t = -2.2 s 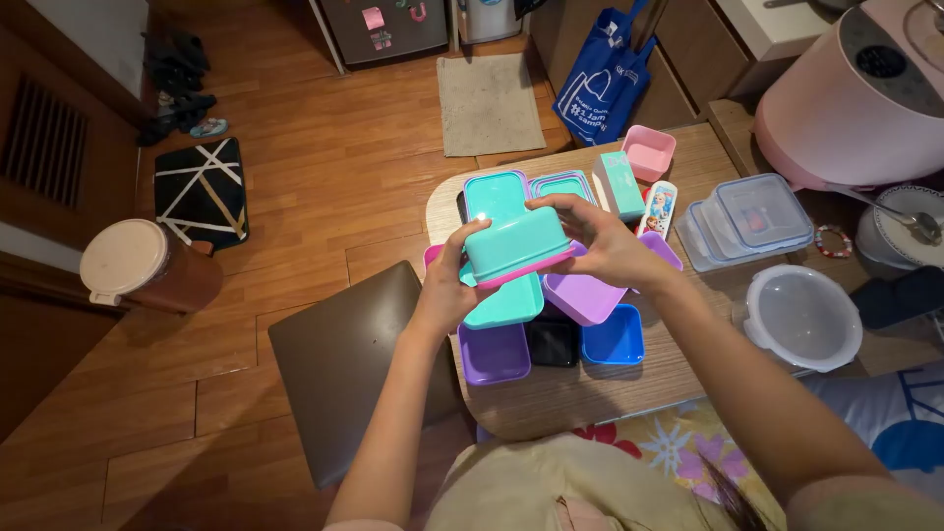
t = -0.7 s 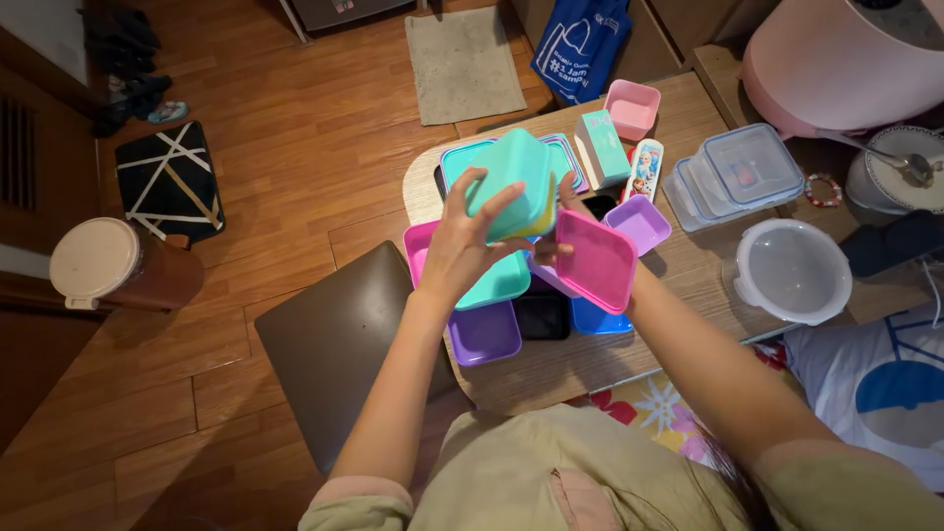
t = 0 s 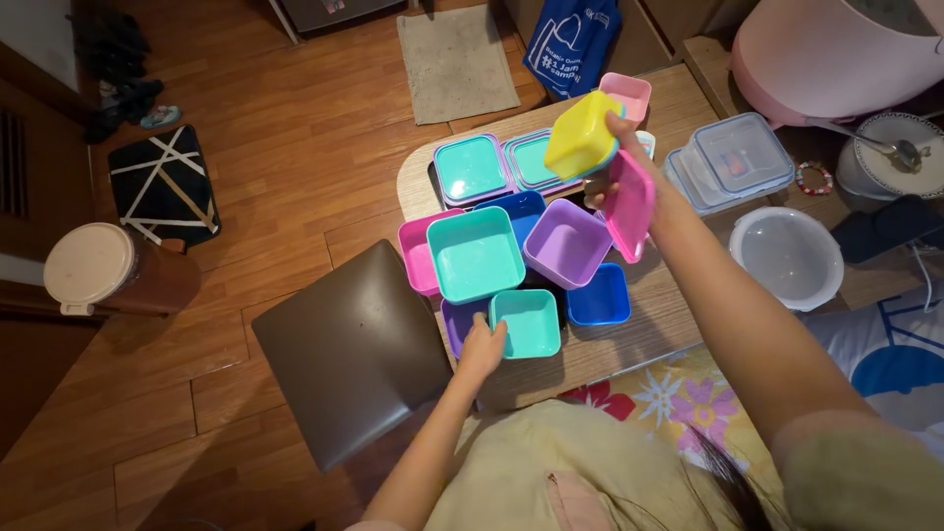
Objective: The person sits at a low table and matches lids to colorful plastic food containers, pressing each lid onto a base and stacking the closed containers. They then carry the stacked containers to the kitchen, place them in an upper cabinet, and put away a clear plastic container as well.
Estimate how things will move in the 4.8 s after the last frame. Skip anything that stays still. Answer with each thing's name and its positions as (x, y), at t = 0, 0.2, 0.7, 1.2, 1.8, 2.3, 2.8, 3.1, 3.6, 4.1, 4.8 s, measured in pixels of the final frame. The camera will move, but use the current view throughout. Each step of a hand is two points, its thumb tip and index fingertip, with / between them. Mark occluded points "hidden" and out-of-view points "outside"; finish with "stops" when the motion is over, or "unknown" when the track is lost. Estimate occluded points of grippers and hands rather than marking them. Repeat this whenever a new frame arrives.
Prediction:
pink cartoon lid: (630, 205) (624, 208) (541, 284) (579, 190) (573, 122) (649, 125) (629, 149) (633, 133) (598, 191) (560, 232) (556, 182)
small yellow container with blue lid: (584, 136) (580, 141) (487, 215) (460, 215) (430, 212) (422, 217) (435, 219) (482, 179) (515, 133) (493, 150) (494, 165)
small light pink container: (625, 96) (625, 96) (625, 96) (625, 96) (625, 96) (625, 96) (625, 96) (626, 78) (567, 110) (498, 192) (494, 167)
left hand: (504, 321)/(484, 317) (513, 322)/(468, 316) (509, 251)/(465, 194) (438, 229)/(444, 208) (412, 232)/(413, 210) (408, 226)/(407, 201) (423, 216)/(425, 206) (467, 182)/(468, 175) (494, 137)/(484, 141) (472, 146)/(432, 127) (479, 162)/(468, 130)
right hand: (614, 109)/(576, 138) (607, 119)/(574, 154) (488, 216)/(512, 192) (580, 144)/(578, 149) (611, 112)/(613, 112) (667, 86)/(665, 86) (634, 124)/(633, 127) (651, 105)/(650, 106) (579, 129)/(590, 144) (538, 154)/(549, 170) (567, 86)/(550, 120)

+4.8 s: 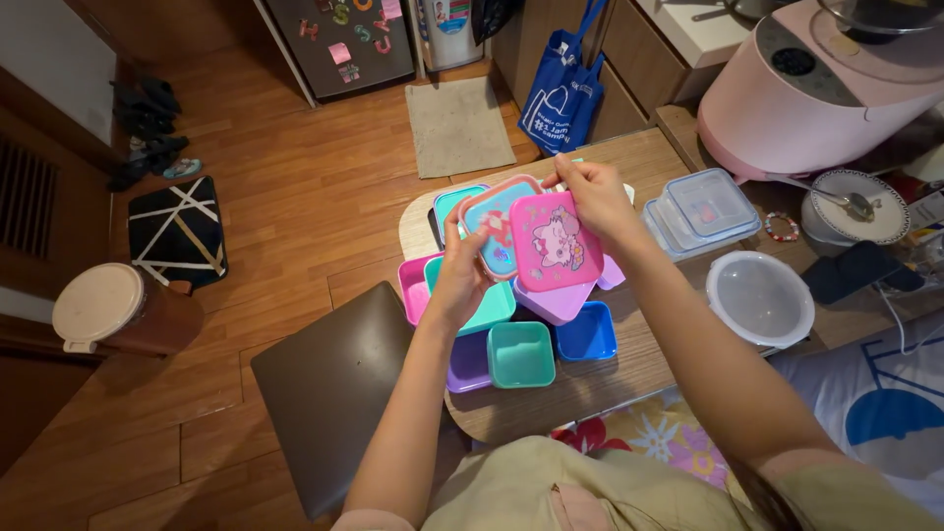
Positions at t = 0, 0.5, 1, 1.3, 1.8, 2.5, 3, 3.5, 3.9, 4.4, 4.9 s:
pink cartoon lid: (555, 240) (508, 232) (500, 237) (506, 234) (438, 242) (538, 264) (621, 267) (658, 329) (642, 324) stops
small lilac container: (609, 271) (609, 271) (609, 271) (609, 271) (609, 271) (609, 271) (609, 271) (609, 271) (616, 278) (513, 222) (449, 194)
left hand: (484, 224)/(473, 195) (509, 248)/(476, 200) (492, 238)/(469, 209) (493, 236)/(471, 208) (422, 244)/(409, 237) (485, 264)/(475, 250) (438, 313)/(404, 293) (430, 310)/(400, 291) (431, 304)/(408, 283) (499, 234)/(473, 215) (441, 222)/(426, 209)
right hand: (560, 157)/(547, 185) (512, 176)/(521, 159) (500, 206)/(496, 205) (502, 203)/(497, 202) (548, 266)/(548, 254) (554, 254)/(544, 240) (646, 261)/(635, 256) (665, 322)/(664, 316) (633, 275)/(642, 262) (542, 238)/(543, 236) (515, 213)/(531, 183)

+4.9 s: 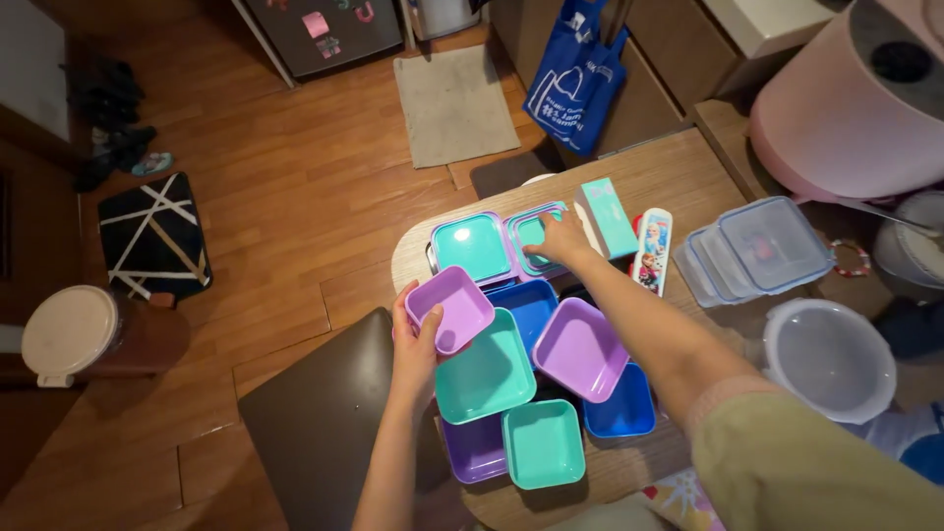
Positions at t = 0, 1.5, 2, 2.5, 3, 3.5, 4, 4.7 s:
small teal patterned lid: (535, 236) (537, 227) (495, 316) (485, 330) (465, 341) (452, 338) (504, 315) (559, 407)
small translucent paper sheet: hidden hidden (498, 301) (488, 308) (553, 222) (530, 238) stops
left hand: (438, 309)/(419, 283) (433, 303)/(433, 287) (454, 312)/(458, 286) (485, 345)/(454, 297) (461, 346)/(436, 311) (445, 342)/(419, 310) (492, 323)/(478, 292) (540, 429)/(517, 390)
right hand: (525, 251)/(543, 213) (562, 235)/(565, 218) (513, 358)/(507, 353) (513, 348)/(525, 290) (560, 231)/(568, 229) (526, 258)/(538, 248) (519, 296)/(506, 285) (588, 399)/(572, 372)

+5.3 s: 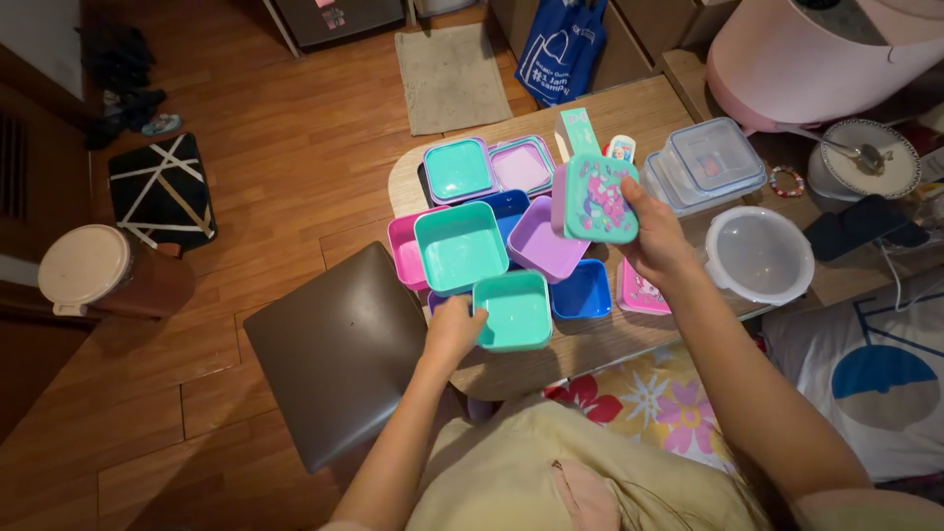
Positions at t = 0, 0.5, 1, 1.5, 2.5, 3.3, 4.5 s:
medium teal container: (512, 310) (474, 171) (490, 145) (461, 152) (453, 140) (455, 153) hidden
small teal patterned lid: (602, 199) (524, 156) (491, 139) (462, 146) (456, 140) hidden hidden
small translucent paper sheet: (519, 165) (519, 165) (519, 165) (519, 165) (522, 112) hidden hidden
lilac unicorn lid: (519, 165) (519, 165) (519, 165) (519, 165) (521, 105) (478, 134) (461, 167)
translucent paper sheet: hidden hidden hidden hidden hidden (478, 140) (528, 117)
left hand: (483, 309)/(471, 305) (457, 152)/(461, 146) (477, 132)/(463, 124) (429, 126)/(437, 132) (427, 131)/(417, 132) (441, 135)/(432, 125) (443, 156)/(444, 158)
right hand: (628, 180)/(601, 182) (548, 125)/(522, 129) (531, 108)/(546, 84) (541, 145)/(541, 144) (534, 103)/(540, 80) (484, 109)/(499, 68) (543, 103)/(545, 109)

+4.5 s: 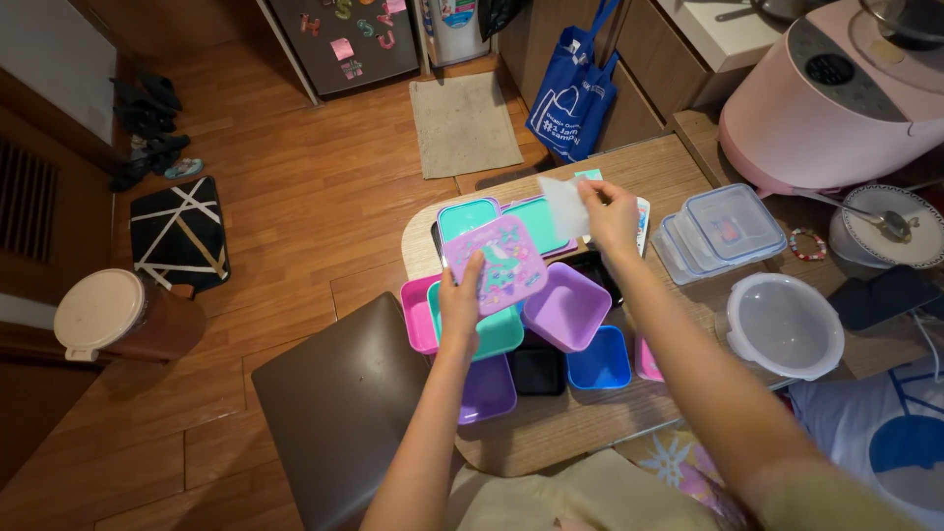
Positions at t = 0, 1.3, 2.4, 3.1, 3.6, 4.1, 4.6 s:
lilac unicorn lid: (494, 264) (529, 260) (670, 286) (534, 302) (481, 268) (481, 257) (502, 229)
translucent paper sheet: (563, 207) hidden (538, 228) (538, 228) (538, 228) (542, 220) hidden
large lilac container: (566, 307) (566, 307) (598, 327) (528, 303) (480, 269) (480, 257) (497, 232)
large teal patterned lid: (537, 226) (537, 226) (537, 226) (537, 226) (537, 226) (544, 213) (557, 177)
left hand: (476, 257)/(475, 253) (509, 241)/(504, 236) (583, 338)/(551, 330) (513, 309)/(490, 295) (452, 270)/(443, 263) (452, 254)/(446, 253) (487, 232)/(458, 230)
right hand: (579, 191)/(580, 195) (551, 214)/(531, 230) (694, 245)/(663, 251) (554, 252)/(550, 236) (561, 211)/(563, 211) (559, 204)/(570, 199) (568, 199)/(574, 175)

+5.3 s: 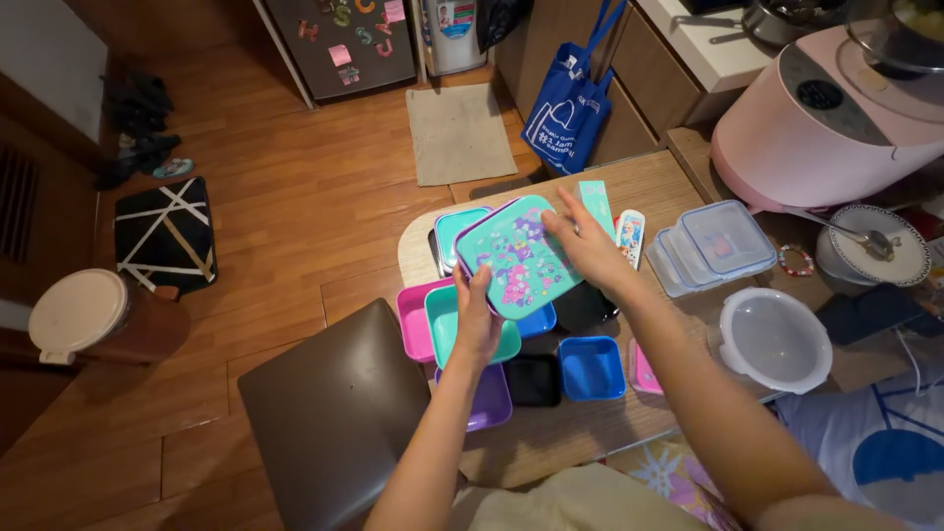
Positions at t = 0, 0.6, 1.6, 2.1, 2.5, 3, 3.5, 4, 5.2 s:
large lilac container: (469, 248) hidden hidden (462, 239) (471, 247) (481, 255) (490, 262) hidden hidden
large teal patterned lid: (521, 257) (521, 253) (495, 261) (492, 277) (506, 251) (489, 269) (524, 241) (494, 244) (474, 253)
large teal container: (469, 326) (469, 326) (469, 326) (469, 326) (469, 326) (469, 326) (469, 320) (487, 272) (473, 249)
left hand: (484, 267)/(473, 250) (496, 253)/(461, 221) (462, 242)/(464, 223) (476, 245)/(457, 227) (471, 253)/(445, 235) (434, 234)/(448, 253) (432, 310)/(424, 306) (436, 253)/(433, 238) (459, 251)/(431, 240)
right hand: (543, 216)/(552, 195) (552, 215)/(550, 196) (521, 217)/(512, 216) (512, 231)/(504, 211) (540, 203)/(520, 225) (525, 254)/(511, 261) (561, 246)/(531, 265) (535, 246)/(539, 253) (549, 226)/(565, 207)

